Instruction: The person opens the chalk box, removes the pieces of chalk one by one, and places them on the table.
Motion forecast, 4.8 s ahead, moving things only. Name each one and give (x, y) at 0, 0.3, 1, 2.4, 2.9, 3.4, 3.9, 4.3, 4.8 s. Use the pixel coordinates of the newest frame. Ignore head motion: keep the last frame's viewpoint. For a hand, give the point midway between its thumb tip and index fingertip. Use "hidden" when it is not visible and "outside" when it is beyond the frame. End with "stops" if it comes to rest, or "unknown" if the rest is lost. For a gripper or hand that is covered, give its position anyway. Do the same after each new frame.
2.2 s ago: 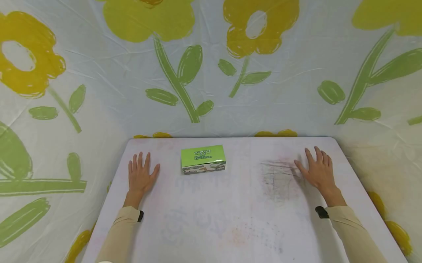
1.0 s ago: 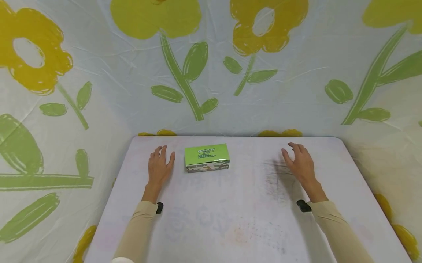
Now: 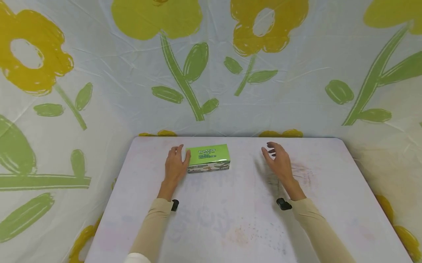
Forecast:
green cardboard chalk box: (208, 159) (208, 158) (214, 159) (221, 159) (225, 163) (226, 167) stops
left hand: (193, 148) (196, 149) (202, 153) (211, 158) (215, 162) (215, 165) stops
right hand: (272, 147) (266, 147) (252, 153) (249, 158) (253, 163) (249, 164) (238, 168) stops

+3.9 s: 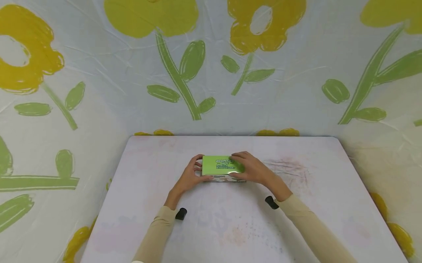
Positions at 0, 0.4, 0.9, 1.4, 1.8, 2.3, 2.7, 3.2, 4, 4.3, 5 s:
right hand: (237, 167) (237, 168) (236, 165) (235, 160) (244, 151) (253, 157) (254, 155) (253, 149) (250, 152) (251, 151) (252, 161)

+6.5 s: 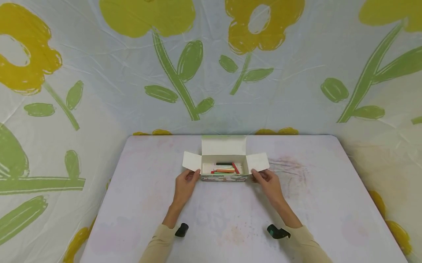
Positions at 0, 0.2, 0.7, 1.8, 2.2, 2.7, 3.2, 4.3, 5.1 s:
orange chalk stick: (225, 170) (225, 170) (225, 170) (225, 170) (225, 170) (222, 170) (225, 162) (255, 150) (276, 154)
right hand: (259, 172) (259, 173) (256, 177) (237, 163) (230, 166) (227, 171) (230, 164) (263, 145) (284, 149)

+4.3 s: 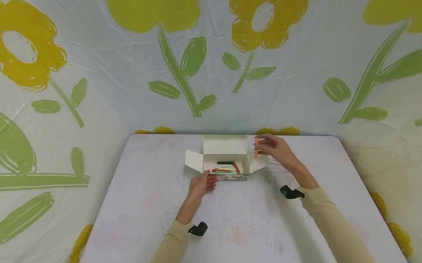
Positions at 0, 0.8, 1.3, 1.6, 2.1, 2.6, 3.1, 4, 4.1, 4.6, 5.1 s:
orange chalk stick: (256, 148) (277, 153) (276, 164) stops
right hand: (263, 143) (285, 148) (284, 158) (282, 161) (287, 155) (283, 145) (268, 141) (234, 157) (232, 159) (226, 167) (225, 169)

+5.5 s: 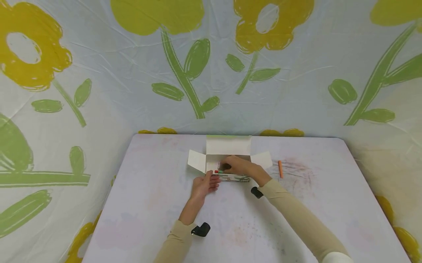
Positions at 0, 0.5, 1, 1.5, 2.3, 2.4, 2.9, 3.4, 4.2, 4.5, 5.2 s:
green chalk stick: (226, 172) (231, 165) (242, 157) (257, 150) (284, 151) (285, 154) (289, 163) (287, 169) stops
right hand: (228, 171) (234, 163) (247, 154) (265, 144) (292, 145) (293, 147) (297, 157) (294, 163) (292, 151) (285, 145) (257, 148)

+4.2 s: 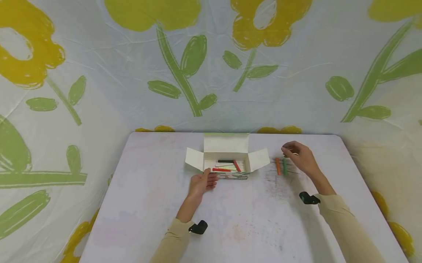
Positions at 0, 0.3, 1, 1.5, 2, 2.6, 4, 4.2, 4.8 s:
pale yellow chalk stick: (226, 166) (226, 166) (226, 166) (226, 166) (226, 166) (224, 170) (247, 151) (252, 148) (274, 143)
right hand: (290, 149) (282, 143) (255, 145) (240, 157) (233, 166) (232, 169) (253, 149) (259, 146) (282, 141)

